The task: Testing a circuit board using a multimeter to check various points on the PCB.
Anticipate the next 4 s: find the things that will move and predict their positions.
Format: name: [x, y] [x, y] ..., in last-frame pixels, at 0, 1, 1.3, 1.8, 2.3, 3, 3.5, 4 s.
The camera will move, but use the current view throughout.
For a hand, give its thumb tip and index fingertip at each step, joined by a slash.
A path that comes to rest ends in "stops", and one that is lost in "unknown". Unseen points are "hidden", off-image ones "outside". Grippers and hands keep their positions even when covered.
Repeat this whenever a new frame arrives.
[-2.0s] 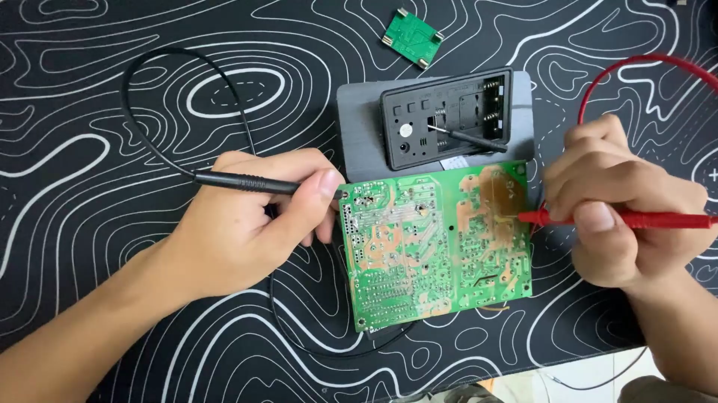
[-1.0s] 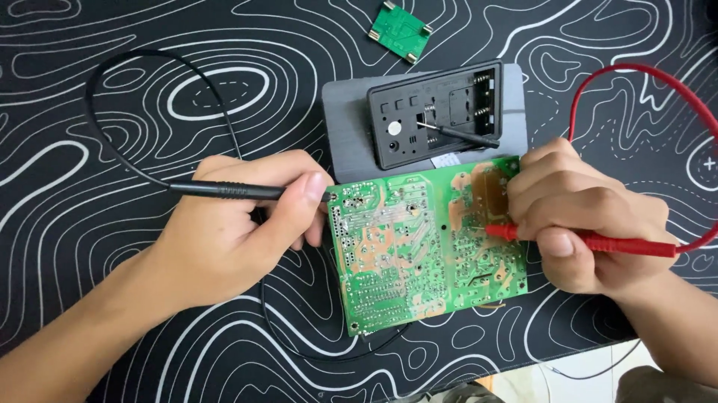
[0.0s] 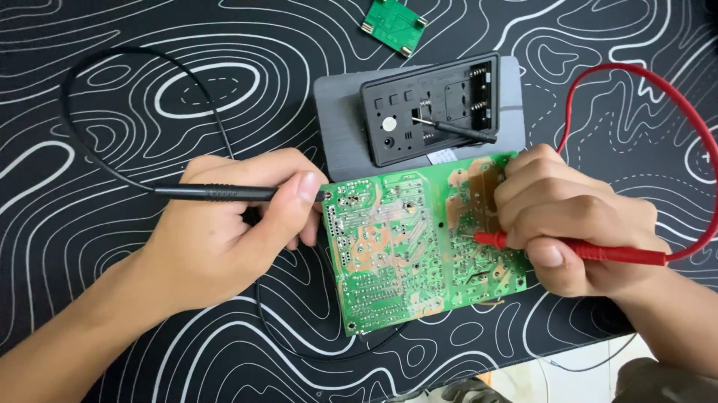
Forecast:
red multimeter probe: [572, 249] [561, 252] [554, 273] [516, 300] [522, 304] [520, 300] [512, 269] [536, 238]
right hand: [539, 241]/[513, 243] [527, 247]/[504, 241] [521, 266]/[503, 270] [512, 320]/[494, 279] [513, 297]/[494, 279] [508, 311]/[495, 277] [505, 240]/[487, 244] [505, 228]/[493, 229]

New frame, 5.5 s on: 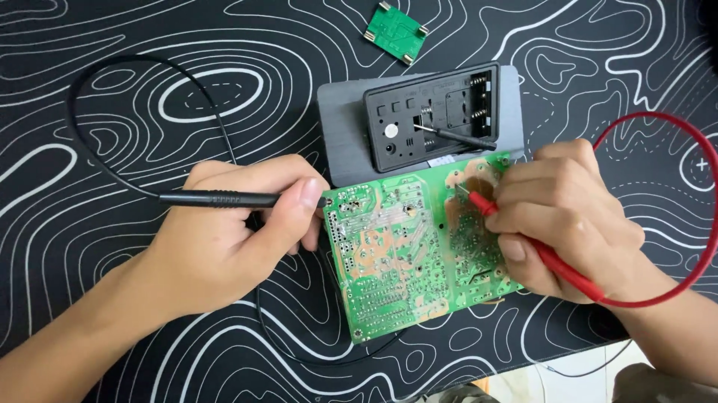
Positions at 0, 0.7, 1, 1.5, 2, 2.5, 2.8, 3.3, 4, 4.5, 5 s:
red multimeter probe: [536, 245] [560, 228] [568, 223] [552, 226] [583, 233] [597, 208] [603, 196] [601, 194] [595, 193] [591, 187] [579, 215]
right hand: [513, 234]/[496, 220] [525, 218]/[510, 220] [538, 203]/[523, 197] [526, 214]/[501, 206] [547, 212]/[528, 210] [566, 184]/[543, 195] [572, 169]/[550, 179] [567, 169]/[550, 179] [565, 167]/[546, 180] [561, 163]/[543, 169] [552, 189]/[527, 192]

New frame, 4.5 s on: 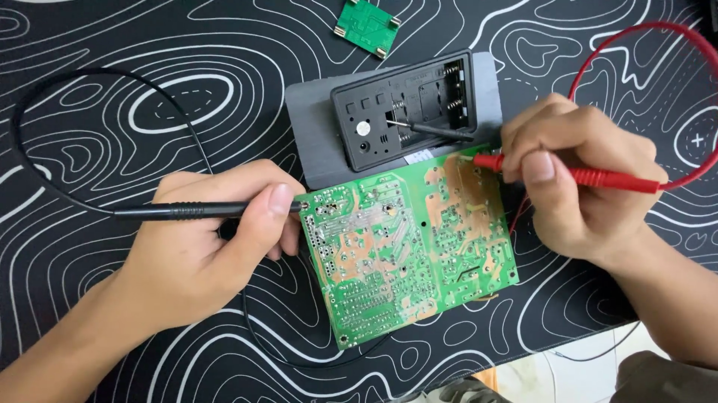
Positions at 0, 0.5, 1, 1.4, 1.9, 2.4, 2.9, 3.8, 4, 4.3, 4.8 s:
red multimeter probe: [570, 175] [559, 205] [544, 231] [533, 232] [534, 234] [539, 232] [535, 228] [535, 227] [536, 224] [535, 218] [530, 220]
black multimeter probe: [200, 210] [203, 217] [213, 253] [217, 259] [221, 256] [218, 256] [217, 258] stops
left hand: [282, 193]/[299, 228] [289, 196]/[299, 234] [319, 222]/[297, 246] [318, 219]/[297, 244] [320, 219]/[304, 244] [321, 218]/[300, 243] [318, 218]/[298, 245] [320, 219]/[299, 244] [322, 217]/[299, 245] [318, 217]/[300, 242] [316, 219]/[297, 241]
right hand: [537, 152]/[522, 159] [529, 180]/[507, 183] [513, 211]/[500, 213] [516, 207]/[488, 207] [517, 215]/[488, 205] [521, 216]/[491, 209] [514, 207]/[488, 206] [512, 212]/[484, 206] [515, 210]/[487, 207] [512, 201]/[484, 201] [503, 195]/[478, 201]

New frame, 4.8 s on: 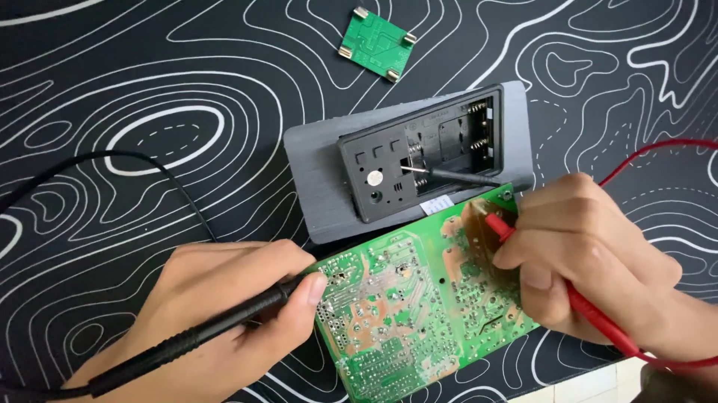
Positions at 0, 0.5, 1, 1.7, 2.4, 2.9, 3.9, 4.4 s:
red multimeter probe: [564, 287] [562, 288] [556, 277] [561, 292] [558, 292] [559, 294] [558, 300] [580, 283]
black multimeter probe: [200, 334] [201, 331] [207, 325] [203, 324] [203, 314] [200, 317] [201, 317] [206, 319]
right hand: [534, 255]/[502, 254] [535, 266]/[504, 254] [530, 254]/[496, 243] [534, 270]/[501, 259] [536, 271]/[501, 254] [534, 275]/[499, 256] [534, 275]/[498, 265] [553, 260]/[508, 247]

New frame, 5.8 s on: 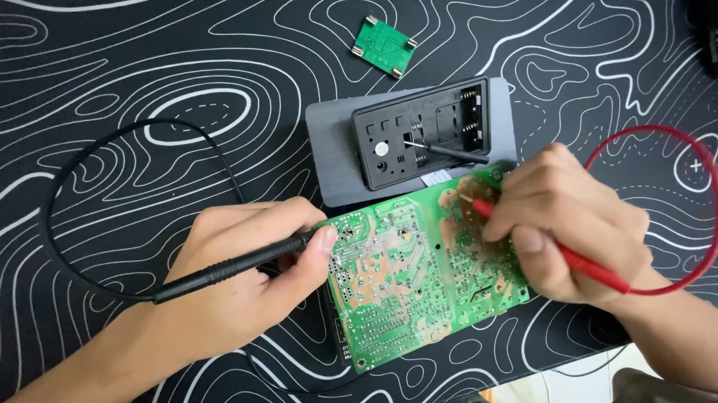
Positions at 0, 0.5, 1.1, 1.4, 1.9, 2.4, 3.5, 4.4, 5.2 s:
red multimeter probe: [553, 247] [561, 266] [584, 215] [577, 206] [579, 169] [553, 179] [551, 185] [550, 215] [562, 255]
black multimeter probe: [236, 265] [238, 264] [236, 265] [234, 269] [229, 267] [225, 271] [224, 270] [220, 273] [220, 274]
right hand: [527, 225]/[491, 232] [535, 256]/[489, 254] [534, 224]/[519, 222] [528, 226]/[521, 204] [531, 196]/[522, 181] [511, 210]/[500, 195] [507, 214]/[500, 205] [505, 246]/[491, 227] [499, 277]/[495, 255]

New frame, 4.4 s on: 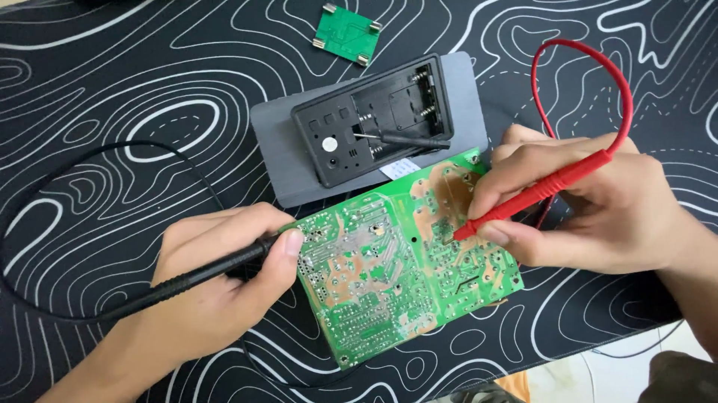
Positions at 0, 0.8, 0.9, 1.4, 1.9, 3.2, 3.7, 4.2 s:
red multimeter probe: [534, 195] [547, 239] [548, 239] [537, 229] stops
right hand: [486, 232]/[472, 213] [480, 266]/[476, 243] [480, 266]/[476, 243] [480, 268]/[473, 239] [485, 259]/[474, 235] [478, 260]/[466, 232] stops

